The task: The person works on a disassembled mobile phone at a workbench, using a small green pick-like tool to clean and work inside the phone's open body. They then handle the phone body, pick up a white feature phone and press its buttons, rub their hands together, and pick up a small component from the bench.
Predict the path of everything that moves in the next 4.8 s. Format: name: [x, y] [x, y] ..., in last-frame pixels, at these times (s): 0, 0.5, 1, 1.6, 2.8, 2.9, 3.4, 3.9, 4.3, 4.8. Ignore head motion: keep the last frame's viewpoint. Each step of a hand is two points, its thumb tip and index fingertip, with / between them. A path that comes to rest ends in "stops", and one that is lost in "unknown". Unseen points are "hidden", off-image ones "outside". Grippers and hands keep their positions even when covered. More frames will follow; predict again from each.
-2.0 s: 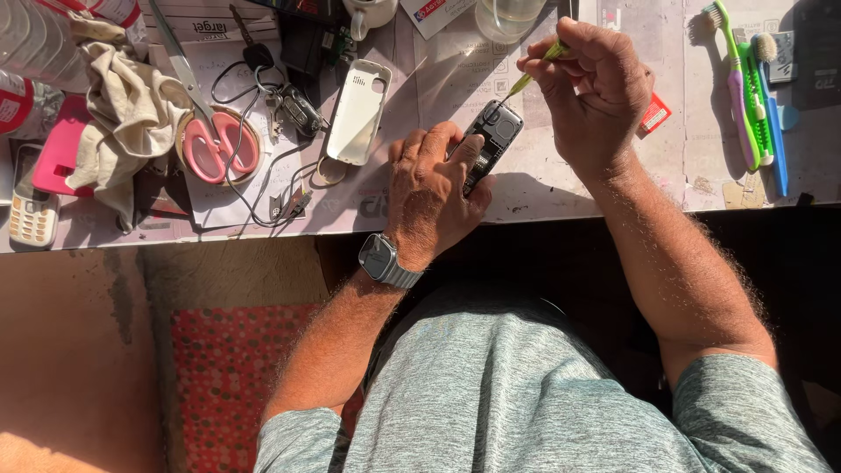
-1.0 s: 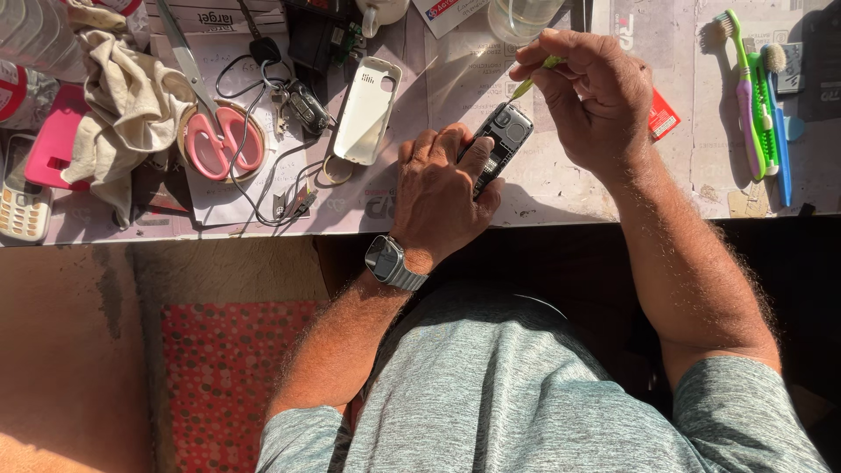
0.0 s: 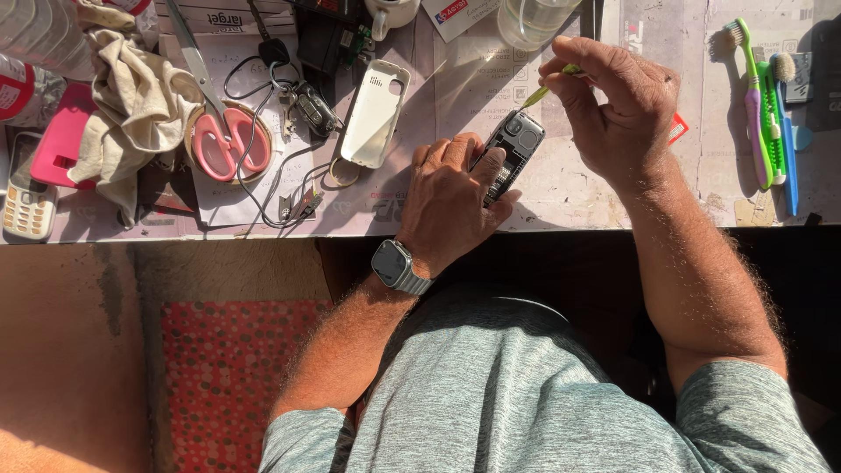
small green screwdriver-like tool: [552, 84] [554, 81] [545, 77] [547, 89] [546, 88] [544, 93] [541, 93] [542, 90] [537, 100] [541, 94]
right hand: [546, 69]/[554, 49] [549, 62]/[578, 40] [542, 68]/[558, 49] [531, 107]/[542, 72] [534, 107]/[540, 71] [535, 84]/[539, 59] [532, 106]/[534, 78] [541, 83]/[542, 64] [535, 88]/[541, 66] [534, 84]/[542, 62]

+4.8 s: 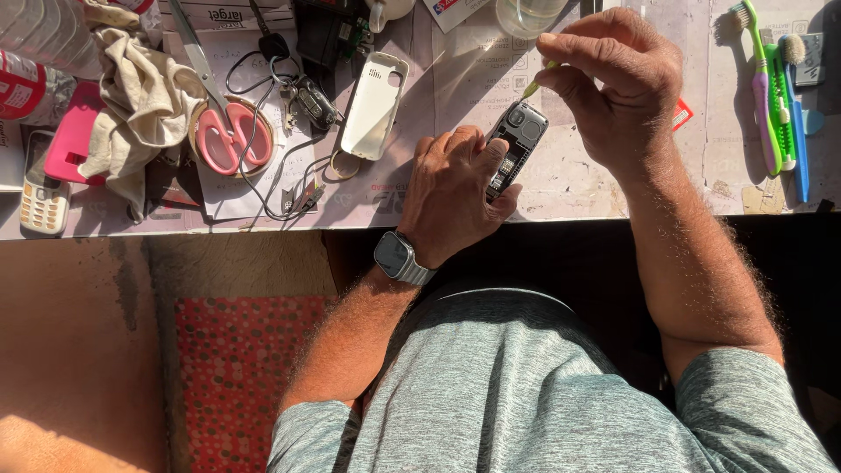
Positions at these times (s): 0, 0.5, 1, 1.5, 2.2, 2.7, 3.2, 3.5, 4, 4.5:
small green screwdriver-like tool: [539, 79] [533, 85] [534, 78] [539, 80] [542, 74] [541, 81] [543, 76] [569, 66] [649, 83] [552, 112]
left hand: [513, 191]/[500, 146] [514, 191]/[502, 146] [513, 190]/[502, 144] [514, 189]/[501, 145] [515, 192]/[502, 147] [513, 193]/[501, 146] [524, 185]/[500, 122] [510, 144]/[493, 100] [578, 125]/[573, 88] [514, 178]/[472, 116]
right hand: [532, 69]/[539, 45] [529, 75]/[533, 54] [540, 76]/[531, 58] [531, 73]/[538, 49] [548, 74]/[542, 56] [534, 76]/[541, 47] [543, 65]/[542, 41] [581, 58]/[599, 32] [662, 73]/[701, 40] [556, 110]/[581, 81]

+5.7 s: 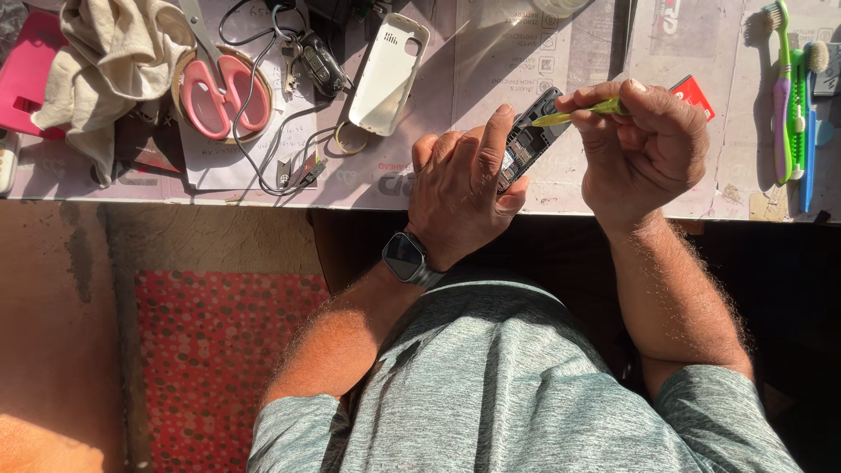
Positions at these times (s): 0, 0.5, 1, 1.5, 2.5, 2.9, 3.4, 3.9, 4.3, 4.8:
small green screwdriver-like tool: [578, 113] [567, 114] [566, 114] [566, 112] [528, 114] [531, 106] [528, 111] [530, 104] [519, 108] [527, 105]
left hand: [531, 176]/[506, 112] [540, 179]/[502, 104] [540, 175]/[495, 96] [540, 178]/[498, 103] [531, 170]/[493, 94] stops
right hand: [585, 114]/[626, 87] [576, 115]/[612, 89] [572, 114]/[611, 90] [574, 114]/[611, 89] [519, 134]/[527, 101] [536, 108]/[538, 85] [524, 126]/[529, 94] [524, 100]/[530, 69] [522, 103]/[521, 78] [521, 95]/[526, 69]

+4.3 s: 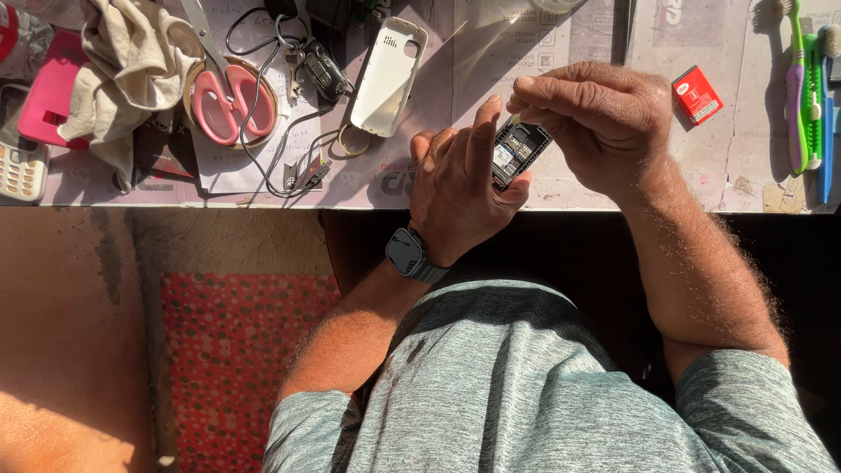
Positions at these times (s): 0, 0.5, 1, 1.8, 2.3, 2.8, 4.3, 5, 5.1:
opened black phone body: [522, 141] [520, 142] [521, 130] [512, 137] [492, 136] [503, 126] [510, 130] stops
small green screwdriver-like tool: [519, 117] [527, 113] [523, 93] hidden hidden [512, 88] [525, 93] [520, 95] [532, 89]
left hand: [530, 173]/[493, 99] [530, 170]/[495, 98] [524, 169]/[489, 77] [521, 160]/[490, 76] [505, 155]/[471, 78] [508, 156]/[479, 76] [520, 160]/[484, 79] [526, 158]/[482, 80] [529, 157]/[482, 80]
right hand: [522, 112]/[519, 88] [521, 104]/[524, 79] [531, 91]/[523, 62] [514, 96]/[506, 58] [490, 103]/[478, 68] [512, 91]/[503, 58] [517, 104]/[521, 72] [516, 107]/[524, 69] [517, 91]/[521, 60]

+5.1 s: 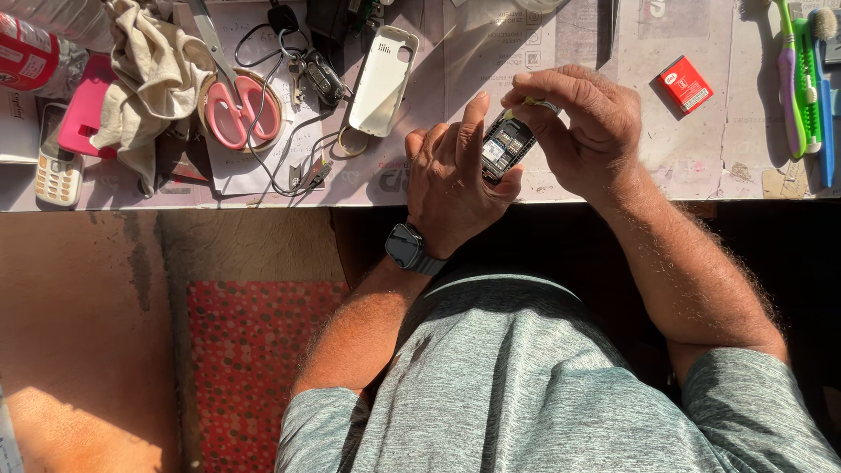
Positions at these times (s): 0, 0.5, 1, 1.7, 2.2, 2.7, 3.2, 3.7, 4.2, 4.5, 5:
small green screwdriver-like tool: [526, 104] [556, 93] [578, 124] [575, 135] [573, 137] [574, 136] [577, 136] [574, 135] [573, 140] stops
left hand: [528, 165]/[482, 97] [516, 144]/[485, 100] [509, 174]/[485, 113] [503, 175]/[482, 117] [502, 174]/[480, 117] [505, 174]/[481, 119] stops
right hand: [512, 106]/[513, 79] [565, 88]/[569, 59] [575, 124]/[600, 93] [567, 139]/[594, 113] [567, 140]/[593, 112] [570, 137]/[600, 112] [573, 138]/[609, 113] [574, 138]/[609, 111] [570, 145]/[603, 119] stops

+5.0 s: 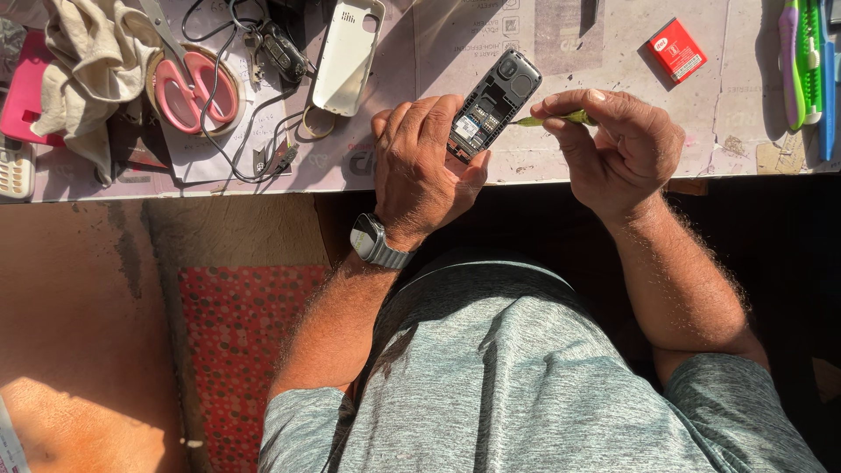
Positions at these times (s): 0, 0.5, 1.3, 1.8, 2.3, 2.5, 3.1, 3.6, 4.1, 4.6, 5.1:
small green screwdriver-like tool: [552, 120] [520, 125] [544, 102] [537, 113] [523, 120] [522, 118] [520, 114] [539, 116] [536, 116] [527, 117] hidden
right hand: [555, 121]/[584, 95] [504, 143]/[517, 111] [539, 102]/[567, 65] [540, 109]/[558, 84] [519, 124]/[534, 96] [530, 112]/[536, 89] [550, 115]/[588, 101] [554, 122]/[568, 111] [541, 134]/[572, 111] [542, 136]/[565, 110] [551, 128]/[527, 103]

